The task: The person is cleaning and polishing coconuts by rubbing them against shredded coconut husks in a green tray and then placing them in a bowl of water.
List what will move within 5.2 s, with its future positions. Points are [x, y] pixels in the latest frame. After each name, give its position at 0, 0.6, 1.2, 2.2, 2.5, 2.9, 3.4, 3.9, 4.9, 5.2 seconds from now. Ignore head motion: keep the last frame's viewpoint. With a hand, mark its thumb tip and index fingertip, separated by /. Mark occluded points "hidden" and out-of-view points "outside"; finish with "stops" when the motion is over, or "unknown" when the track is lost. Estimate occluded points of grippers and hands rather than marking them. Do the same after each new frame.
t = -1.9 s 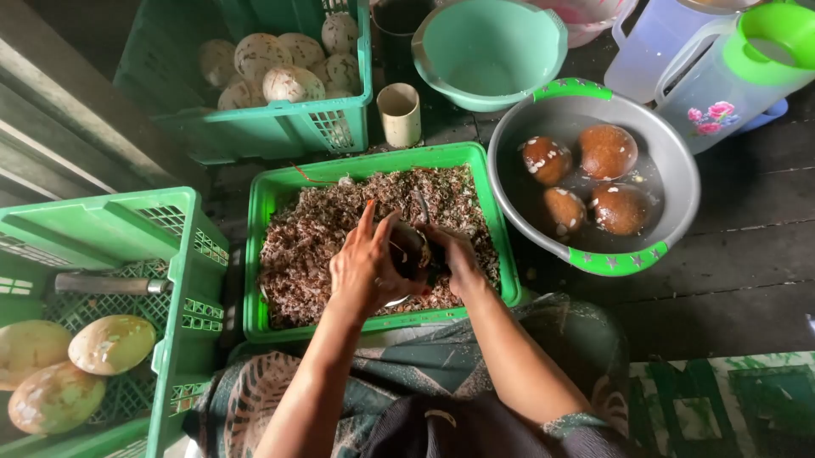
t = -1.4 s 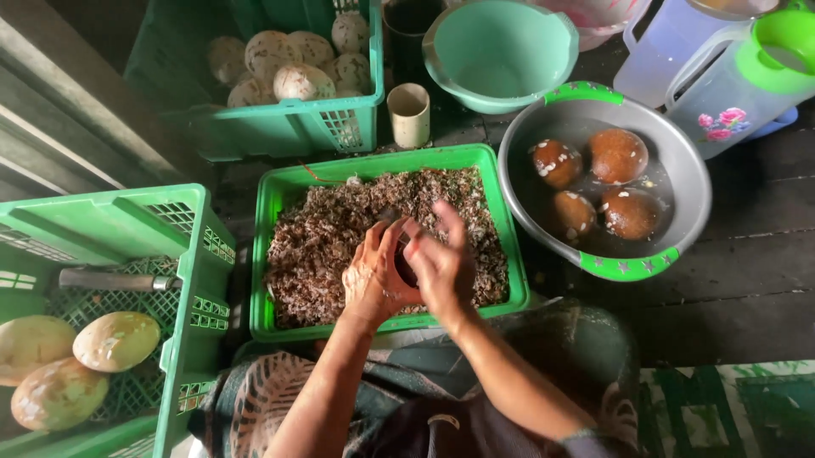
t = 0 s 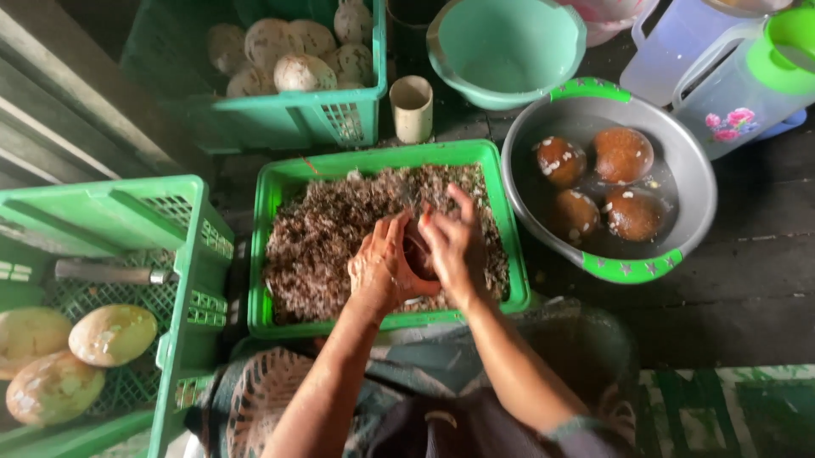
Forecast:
partly scraped brown and white coconut: [413, 253] [416, 262] [415, 256] [420, 259] [416, 259] [425, 260] [415, 257] [426, 264] [417, 255] [416, 258]
curved metal scraper blade: [416, 214] [441, 219] [423, 215] [437, 210] [430, 216] [452, 212] [422, 220] [439, 214] [403, 237] [402, 237]
left hand: [446, 292]/[410, 214] [434, 305]/[420, 223] [432, 297]/[411, 219] [440, 300]/[415, 225] [437, 293]/[414, 228] [433, 306]/[432, 227] [441, 299]/[417, 230] [437, 296]/[437, 227] [440, 271]/[427, 213] [440, 274]/[430, 219]
right hand: [422, 217]/[422, 233] [445, 216]/[435, 212] [423, 223]/[419, 221] [440, 210]/[433, 205] [429, 218]/[423, 214] [446, 215]/[435, 210] [422, 232]/[418, 229] [440, 209]/[442, 208] [409, 251]/[409, 230] [411, 247]/[410, 230]

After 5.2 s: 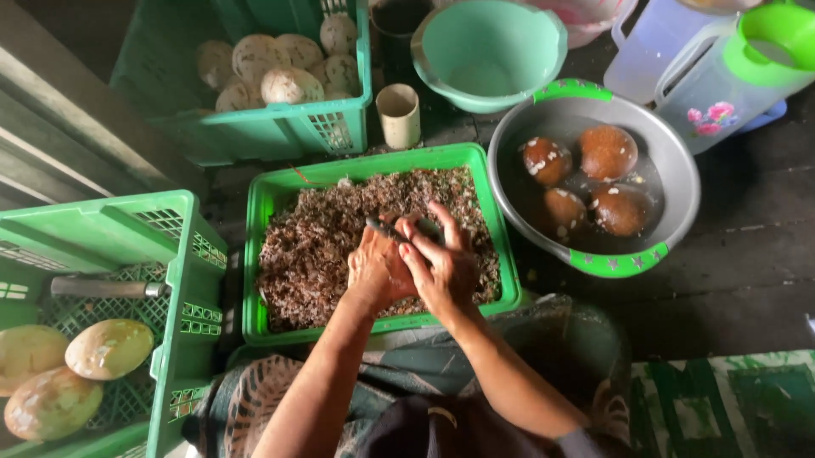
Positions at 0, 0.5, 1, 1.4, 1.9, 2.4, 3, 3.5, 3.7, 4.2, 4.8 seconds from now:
partly scraped brown and white coconut: [407, 254] [421, 258] [416, 247] [408, 247] [418, 244] [422, 245] [415, 250] [413, 256] [415, 257] [419, 257] [419, 252]
curved metal scraper blade: [392, 234] [439, 207] [428, 207] [391, 223] [419, 200] [426, 199] [439, 214] [420, 231] [426, 224] [436, 212] [434, 211]
left hand: [432, 269]/[419, 215] [427, 297]/[423, 220] [430, 280]/[398, 202] [423, 268]/[405, 200] [441, 288]/[403, 212] [440, 284]/[415, 208] [444, 296]/[390, 210] [422, 272]/[411, 228] [438, 290]/[411, 227] [444, 288]/[419, 221] [453, 283]/[417, 215]
right hand: [402, 244]/[400, 227] [433, 212]/[426, 208] [431, 212]/[425, 216] [402, 235]/[399, 220] [426, 207]/[426, 202] [423, 206]/[427, 202] [442, 215]/[433, 208] [426, 240]/[418, 251] [424, 232]/[413, 241] [448, 206]/[462, 198] [437, 218]/[431, 206]

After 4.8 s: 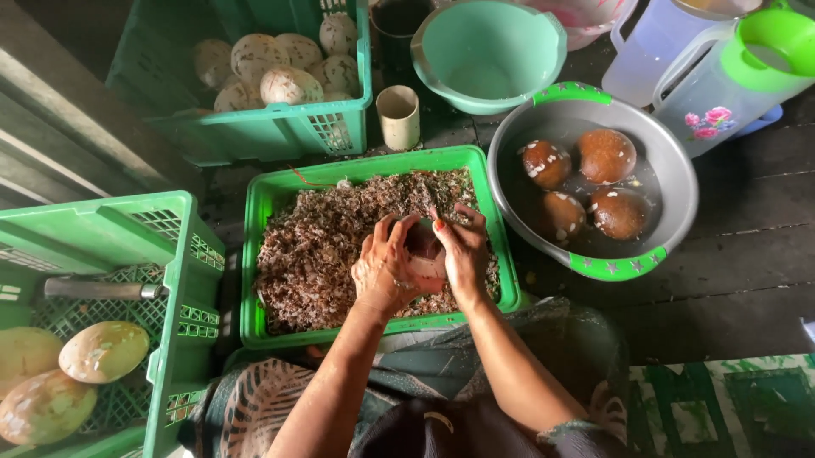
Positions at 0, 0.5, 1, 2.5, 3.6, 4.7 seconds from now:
curved metal scraper blade: [433, 214] [401, 222] [430, 214] [448, 212] [435, 211] [431, 234]
left hand: [451, 285]/[416, 218] [416, 264]/[407, 219] [436, 278]/[412, 217] [430, 285]/[420, 211] [427, 282]/[421, 220] [407, 274]/[403, 215]
right hand: [435, 221]/[429, 209] [409, 237]/[406, 225] [428, 217]/[423, 229] [444, 212]/[440, 214] [435, 210]/[430, 203] [427, 244]/[416, 234]

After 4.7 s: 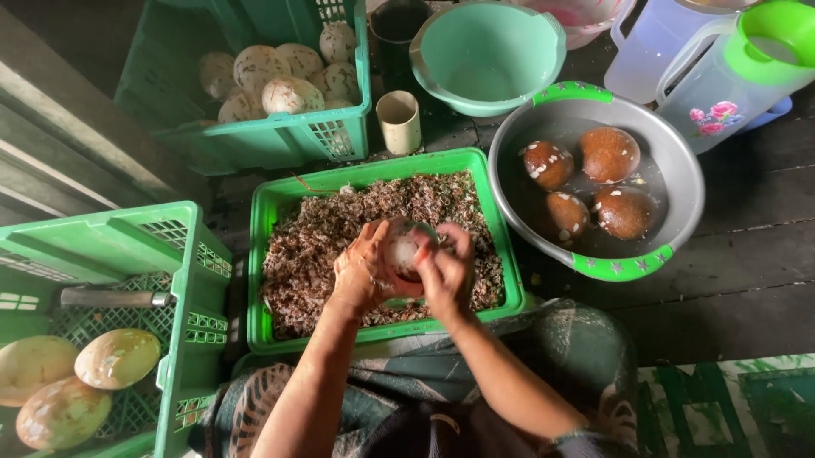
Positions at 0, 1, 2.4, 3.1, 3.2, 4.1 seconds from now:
curved metal scraper blade: [427, 237] [431, 221] [437, 212] [425, 218] [423, 209] [442, 220]
left hand: [404, 276]/[399, 218] [429, 304]/[406, 232] [426, 301]/[410, 224] [420, 296]/[409, 227] stops
right hand: [422, 246]/[411, 236] [428, 222]/[427, 215] [437, 216]/[427, 211] [428, 218]/[421, 214] [425, 214]/[418, 212] [446, 220]/[437, 212]

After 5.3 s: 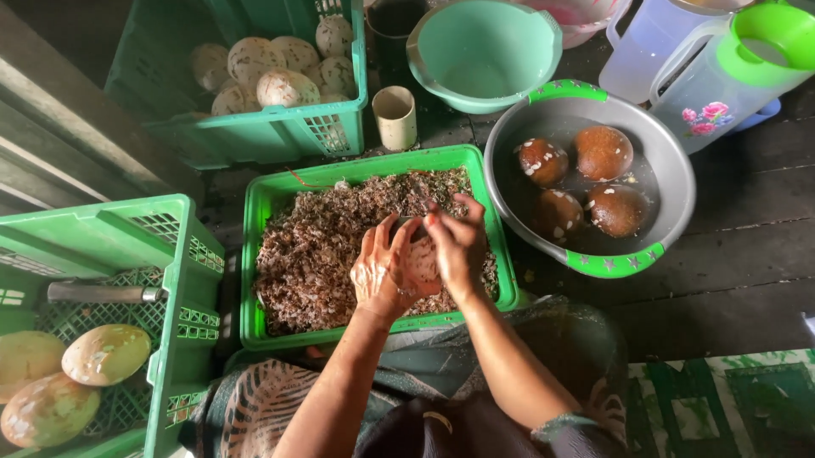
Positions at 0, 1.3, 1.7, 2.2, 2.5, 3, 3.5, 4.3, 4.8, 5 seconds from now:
partly scraped brown and white coconut: [414, 260] [407, 252] [409, 260] [408, 252] [417, 244] [399, 246] [405, 248] stops
curved metal scraper blade: [428, 214] [409, 219] [404, 219] [406, 217] [452, 207] [424, 210] [451, 216] [383, 249] [417, 199] [388, 225]
left hand: [442, 288]/[414, 219] [444, 282]/[404, 208] [439, 289]/[403, 219] [438, 273]/[402, 214] [438, 277]/[407, 204] [422, 285]/[370, 211] [446, 278]/[375, 225] [417, 264]/[397, 212] [438, 276]/[400, 213] [416, 265]/[398, 215]
right hand: [427, 214]/[422, 212] [418, 224]/[412, 220] [415, 233]/[413, 218] [410, 230]/[405, 220] [449, 206]/[443, 197] [418, 235]/[411, 212] [454, 209]/[444, 207] [397, 258]/[394, 240] [423, 212]/[428, 204] [406, 235]/[403, 227]

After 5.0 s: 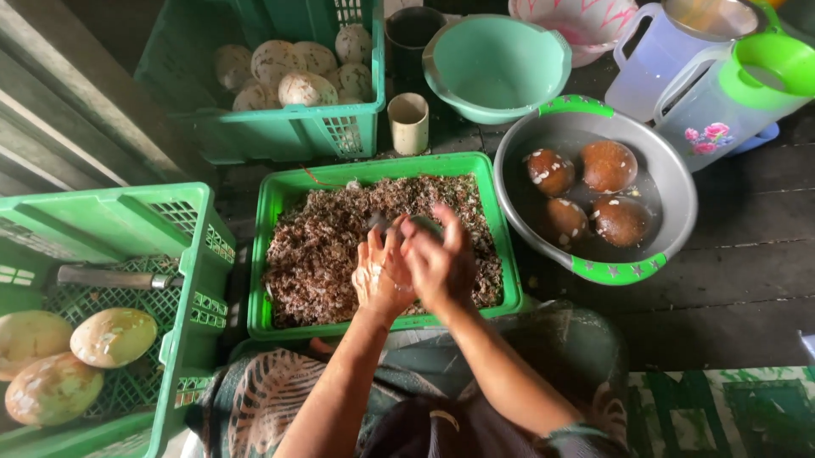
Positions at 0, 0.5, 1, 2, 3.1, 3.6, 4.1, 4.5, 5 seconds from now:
curved metal scraper blade: [393, 229] [457, 209] [432, 229] [418, 222] [426, 229] [426, 224] [436, 215] [435, 219] [436, 225]
left hand: [419, 270]/[403, 220] [433, 278]/[416, 214] [434, 278]/[411, 212] [439, 273]/[411, 212] [432, 260]/[413, 221] [433, 270]/[415, 221] [438, 275]/[419, 215] [437, 268]/[420, 213] [428, 267]/[415, 220]
right hand: [411, 241]/[409, 232] [457, 206]/[445, 204] [426, 245]/[421, 252] [425, 227]/[421, 244] [420, 246]/[416, 239] [426, 224]/[416, 232] [430, 214]/[429, 214] [430, 227]/[428, 223] [433, 230]/[431, 232]

